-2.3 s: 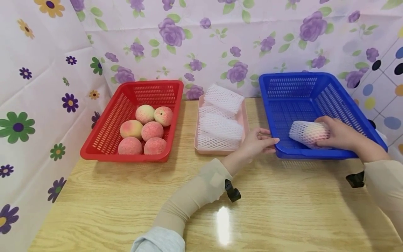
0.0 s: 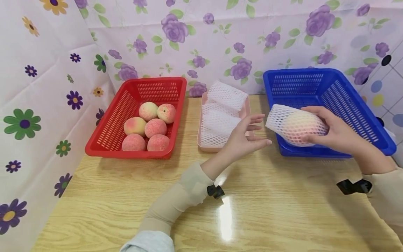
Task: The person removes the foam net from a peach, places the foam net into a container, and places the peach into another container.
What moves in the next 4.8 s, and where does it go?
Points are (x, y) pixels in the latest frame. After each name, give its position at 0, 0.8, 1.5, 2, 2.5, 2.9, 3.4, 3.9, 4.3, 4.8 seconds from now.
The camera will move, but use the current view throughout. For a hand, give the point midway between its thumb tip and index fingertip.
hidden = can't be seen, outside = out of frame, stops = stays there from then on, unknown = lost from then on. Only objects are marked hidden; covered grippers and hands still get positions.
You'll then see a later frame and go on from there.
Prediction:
pink-yellow peach: (302, 128) (294, 134) (277, 146) (266, 148) (259, 147) (255, 146) (252, 147) stops
white foam net sleeve: (295, 125) (287, 132) (270, 145) (259, 147) (254, 145) (250, 145) stops
left hand: (263, 128) (266, 132) (253, 142) (241, 144) (233, 143) (233, 145) (230, 143) (222, 139) (229, 141) (229, 143)
right hand: (297, 124) (288, 129) (271, 139) (262, 148) (257, 147) (255, 147) (252, 147) stops

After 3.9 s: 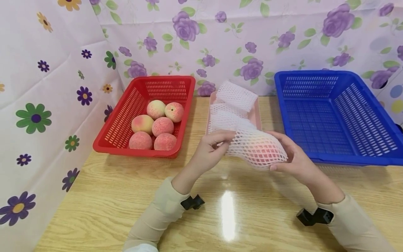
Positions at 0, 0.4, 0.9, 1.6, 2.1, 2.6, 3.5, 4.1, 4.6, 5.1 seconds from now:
pink-yellow peach: (262, 150) (260, 149) (259, 149) (254, 150) (252, 152) (249, 150) (245, 149) (241, 147) (240, 146) (233, 144)
left hand: (231, 140) (237, 143) (237, 145) (240, 150) (240, 152) (238, 149) (234, 146) (232, 143) (230, 143) (225, 139)
right hand: (262, 149) (260, 149) (259, 149) (263, 151) (265, 152) (266, 150) (269, 148) (267, 147) (266, 148) (274, 142)

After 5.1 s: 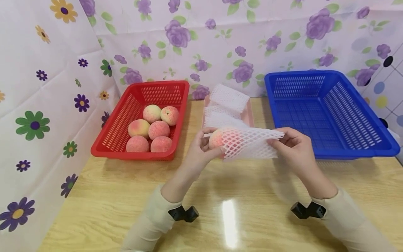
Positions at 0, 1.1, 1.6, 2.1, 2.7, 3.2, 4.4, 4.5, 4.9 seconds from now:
pink-yellow peach: (225, 142) (174, 100) (155, 75) (148, 67) (155, 72) (153, 82) (159, 95) (160, 95) (163, 99)
white foam net sleeve: (249, 143) (240, 124) (240, 121) (243, 114) (232, 101) (228, 100) (224, 111) stops
left hand: (218, 138) (169, 97) (151, 74) (145, 65) (153, 70) (152, 79) (160, 92) (161, 92) (164, 95)
right hand: (264, 138) (256, 123) (258, 120) (257, 114) (245, 101) (241, 100) (238, 111) stops

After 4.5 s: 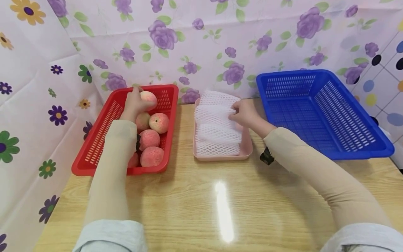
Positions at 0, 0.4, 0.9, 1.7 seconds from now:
pink-yellow peach: (147, 101) (151, 104) (153, 107) (155, 109)
left hand: (148, 97) (151, 100) (156, 105) (149, 98)

